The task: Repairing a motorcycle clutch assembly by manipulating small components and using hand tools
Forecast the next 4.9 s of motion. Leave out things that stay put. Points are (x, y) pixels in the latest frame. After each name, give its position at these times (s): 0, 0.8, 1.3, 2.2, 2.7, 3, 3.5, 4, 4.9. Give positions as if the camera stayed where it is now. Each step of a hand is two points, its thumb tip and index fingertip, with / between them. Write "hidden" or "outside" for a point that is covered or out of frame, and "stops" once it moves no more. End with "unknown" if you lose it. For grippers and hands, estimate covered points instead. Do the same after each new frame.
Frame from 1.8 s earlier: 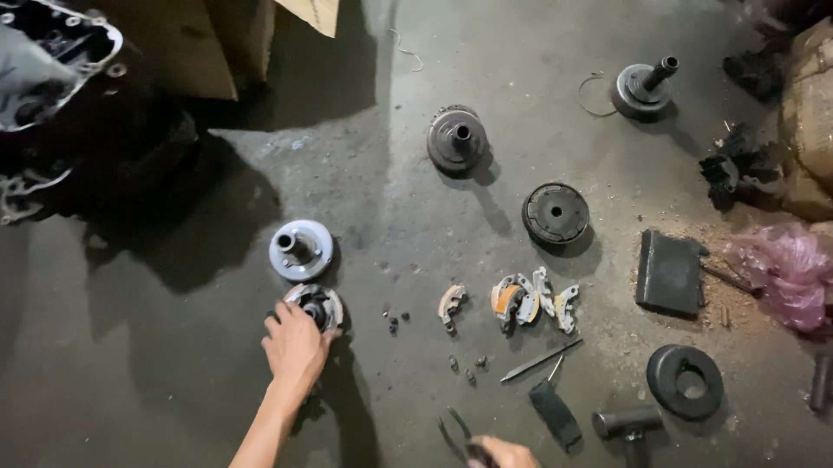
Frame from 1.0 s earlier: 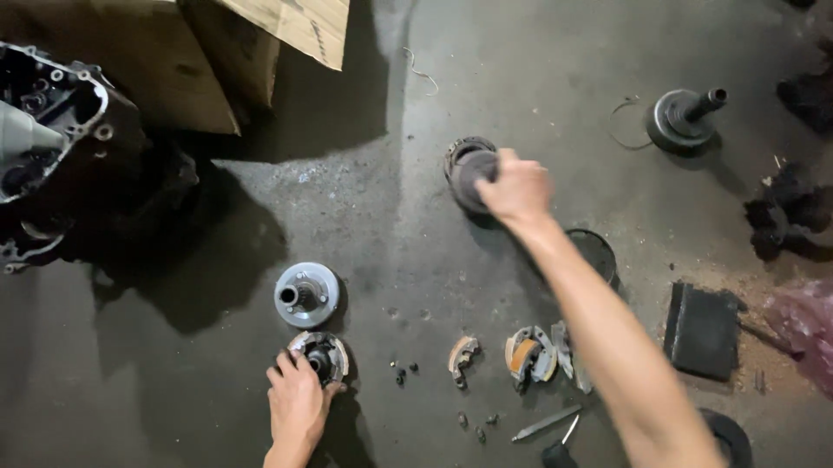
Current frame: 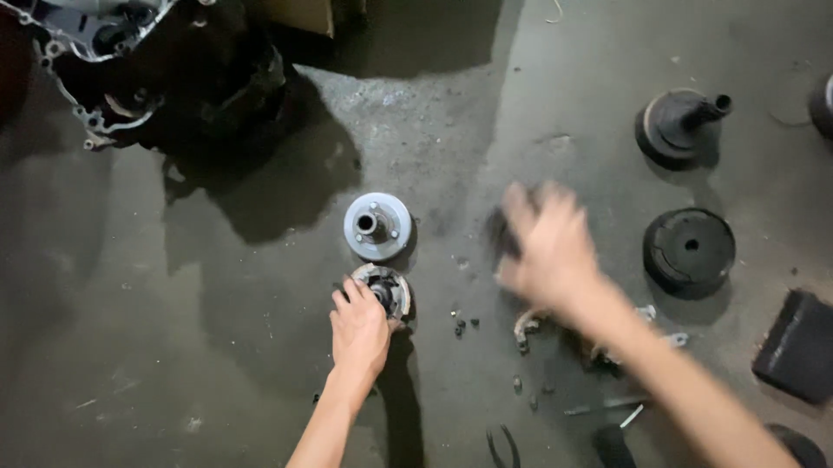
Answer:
dark clutch shoe assembly: (510, 231) (459, 424) (459, 424) (459, 424) (459, 424) (459, 424) (459, 424) (459, 424) (473, 410)
black-handled pick tool: (613, 443) (613, 443) (613, 443) (613, 443) (613, 443) (613, 443) (613, 443) (613, 443) outside
bunch of small metal springs: (531, 393) (531, 393) (515, 298) (528, 288) stops
bunch of small black dampers and clips: (463, 324) (463, 324) (463, 324) (471, 315) (534, 264) (518, 265) (527, 290) stops
left hand: (396, 326)/(358, 285) (413, 385)/(398, 351) (422, 466)/(409, 431) outside/(412, 435) (415, 467)/(407, 437) (414, 462)/(406, 433) (416, 456)/(410, 426) outside/(413, 439) (490, 450)/(454, 389)
right hand: (508, 271)/(512, 195) (529, 400)/(547, 364) (506, 312)/(506, 294) (475, 325)/(477, 313) (530, 266)/(533, 254) (514, 269)/(520, 257) (573, 455)/(577, 433) outside/(668, 466) outside/(514, 453)

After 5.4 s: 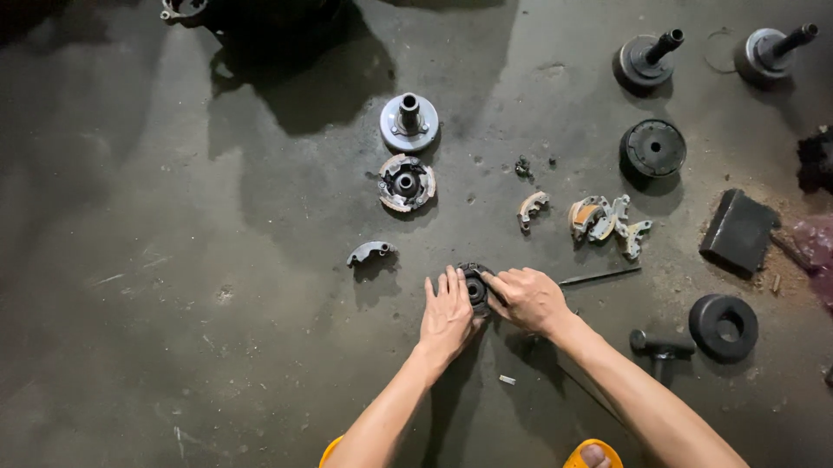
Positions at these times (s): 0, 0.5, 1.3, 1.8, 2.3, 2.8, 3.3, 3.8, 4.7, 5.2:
dark clutch shoe assembly: (474, 290) (481, 304) (482, 301) (475, 290) (487, 297) (490, 304) (497, 304) (479, 288) (482, 305) (487, 298)
black-handled pick tool: (497, 291) (500, 299) (507, 288) (520, 301) (508, 293) (515, 294) (521, 294) (535, 294) (517, 289) (508, 286)
left hand: (478, 325)/(458, 274) (476, 291)/(464, 279) (478, 280)/(473, 275) (490, 309)/(464, 266) (486, 315)/(463, 281) (484, 287)/(479, 281) (490, 282)/(486, 278) (490, 307)/(467, 263) (475, 283)/(470, 277) (480, 282)/(475, 276)
right hand: (489, 295)/(489, 278) (498, 299)/(492, 287) (498, 279)/(505, 279) (516, 308)/(516, 288) (504, 294)/(501, 280) (526, 301)/(503, 285) (512, 284)/(512, 291) (523, 298)/(526, 283) (512, 293)/(494, 280) (492, 285)/(500, 284)

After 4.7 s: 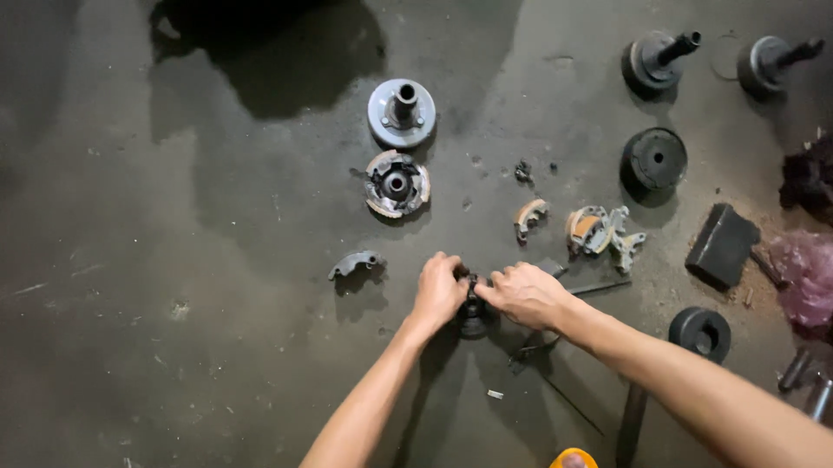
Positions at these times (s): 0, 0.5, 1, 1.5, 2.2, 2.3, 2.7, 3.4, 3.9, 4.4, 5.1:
dark clutch shoe assembly: (471, 306) (478, 299) (451, 290) (455, 274) (447, 274) (445, 273) (450, 277) (447, 282) (450, 278) (452, 288) (453, 271)
metal pliers: (528, 351) (528, 351) (528, 351) (630, 333) (484, 331) (480, 324) (473, 321) (468, 324) (474, 324) (478, 332) (489, 329)
black-handled pick tool: (509, 290) (498, 284) (592, 350) (581, 346) stops
left hand: (465, 282)/(459, 275) (470, 281)/(466, 275) (438, 320)/(451, 258) (458, 306)/(441, 239) (445, 308)/(441, 247) (445, 308)/(441, 248) (454, 301)/(446, 254) (458, 299)/(450, 297) (458, 296)/(449, 297) (423, 257)/(421, 228) (445, 301)/(441, 248)
right hand: (506, 296)/(487, 281) (483, 284)/(489, 281) (530, 341)/(532, 323) (588, 336)/(595, 319) (481, 340)/(485, 355) (478, 336)/(482, 350) (459, 331)/(469, 335) (468, 340)/(468, 337) (470, 338)/(467, 338) (484, 348)/(491, 352) (487, 344)/(483, 351)

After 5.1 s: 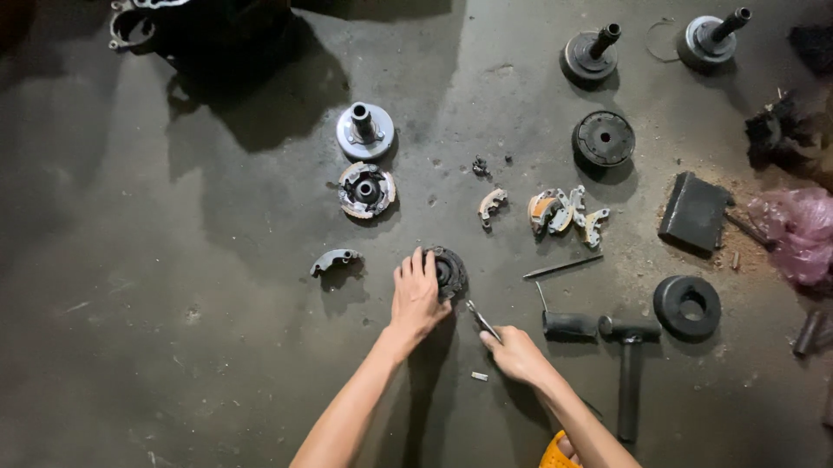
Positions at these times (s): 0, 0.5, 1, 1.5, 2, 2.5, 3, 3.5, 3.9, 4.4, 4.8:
metal pliers: (484, 322) (475, 310) (472, 309) (471, 305) (471, 306) (501, 293) (495, 324) (476, 313) (473, 311) (474, 317) (544, 290)
left hand: (443, 303)/(429, 253) (446, 306)/(433, 252) (449, 306)/(434, 252) (454, 282)/(445, 267) (431, 256)/(427, 258) (459, 289)/(424, 246) (449, 307)/(431, 247) (443, 312)/(440, 253) (453, 285)/(447, 263) (439, 265)/(434, 269) (394, 256)/(388, 256)
right hand: (486, 338)/(488, 349) (470, 322)/(482, 334) (468, 319)/(477, 336) (465, 321)/(472, 322) (465, 321)/(474, 332) (498, 313)/(506, 315) (500, 336)/(503, 350) (475, 324)/(486, 336) (469, 328)/(476, 331) (481, 335)/(491, 346) (544, 310)/(557, 300)

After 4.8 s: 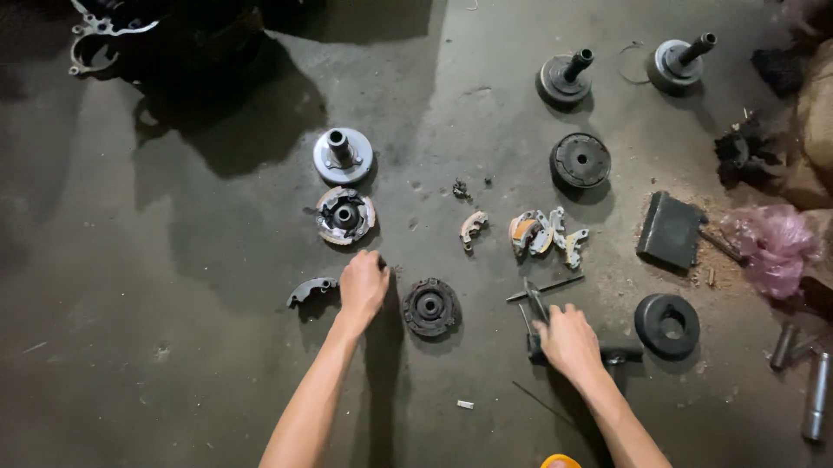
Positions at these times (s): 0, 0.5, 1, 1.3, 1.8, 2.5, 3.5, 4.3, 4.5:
dark clutch shoe assembly: (431, 307) (431, 301) (438, 297) (440, 296) (440, 294) (439, 294) (437, 304) (441, 322) (442, 310)
dark metal hammer: (617, 361) (617, 361) (617, 361) (617, 361) (617, 361) (507, 326) (497, 318) (451, 323) (477, 318)
thin metal ring with three tabs: hidden (429, 298) (437, 293) (440, 293) (398, 255) stops
left hand: (385, 269)/(378, 269) (410, 316)/(402, 301) (412, 306)/(404, 302) (413, 305)/(409, 303) (379, 272)/(370, 265) (453, 323)/(426, 268) (424, 340)/(440, 265) (454, 342)/(428, 279) (458, 339)/(424, 276)
right hand: (536, 324)/(549, 314) (448, 325)/(454, 311) (463, 314)/(461, 313) (467, 310)/(467, 307) (585, 379)/(590, 370) (514, 371)/(525, 339) (501, 352)/(514, 328) (469, 358)/(464, 318) (488, 359)/(488, 318)

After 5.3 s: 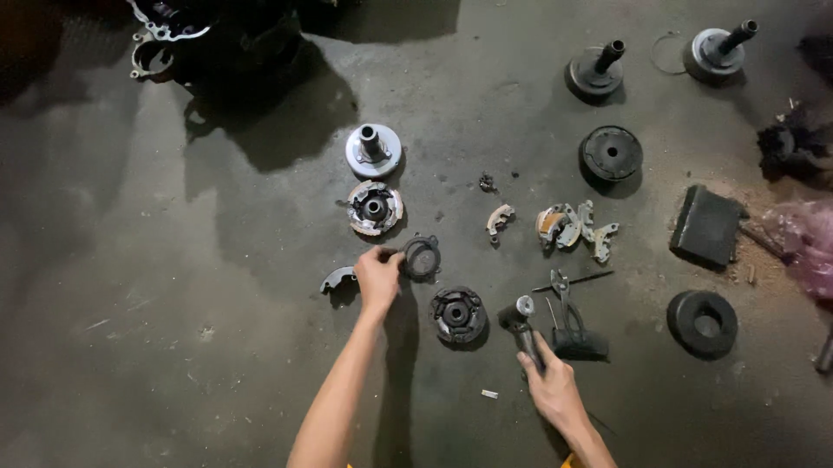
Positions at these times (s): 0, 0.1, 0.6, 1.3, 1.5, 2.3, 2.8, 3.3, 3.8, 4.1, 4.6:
dark clutch shoe assembly: (457, 315) (457, 315) (451, 319) (448, 313) (458, 320) (454, 327) (464, 313) (475, 309) (466, 315) stops
dark metal hammer: (522, 321) (523, 321) (491, 327) (464, 314) (466, 319) (548, 338) (476, 324) (617, 304) (627, 319) stops
left hand: (401, 256)/(396, 252) (407, 266)/(398, 254) (466, 347)/(435, 288) (458, 342)/(434, 286) (462, 338)/(438, 277) (461, 358)/(445, 295) (471, 339)/(449, 278) (445, 345)/(430, 307) (450, 319)/(435, 303) (445, 321)/(440, 313) (458, 322)/(453, 314)
right hand: (525, 360)/(536, 336) (525, 360)/(538, 337) (494, 369)/(499, 323) (481, 362)/(477, 319) (484, 362)/(483, 326) (541, 383)/(549, 351) (492, 363)/(490, 323) (611, 344)/(632, 318) (483, 314)/(491, 288) (463, 311)/(473, 286) (463, 319)/(464, 290)

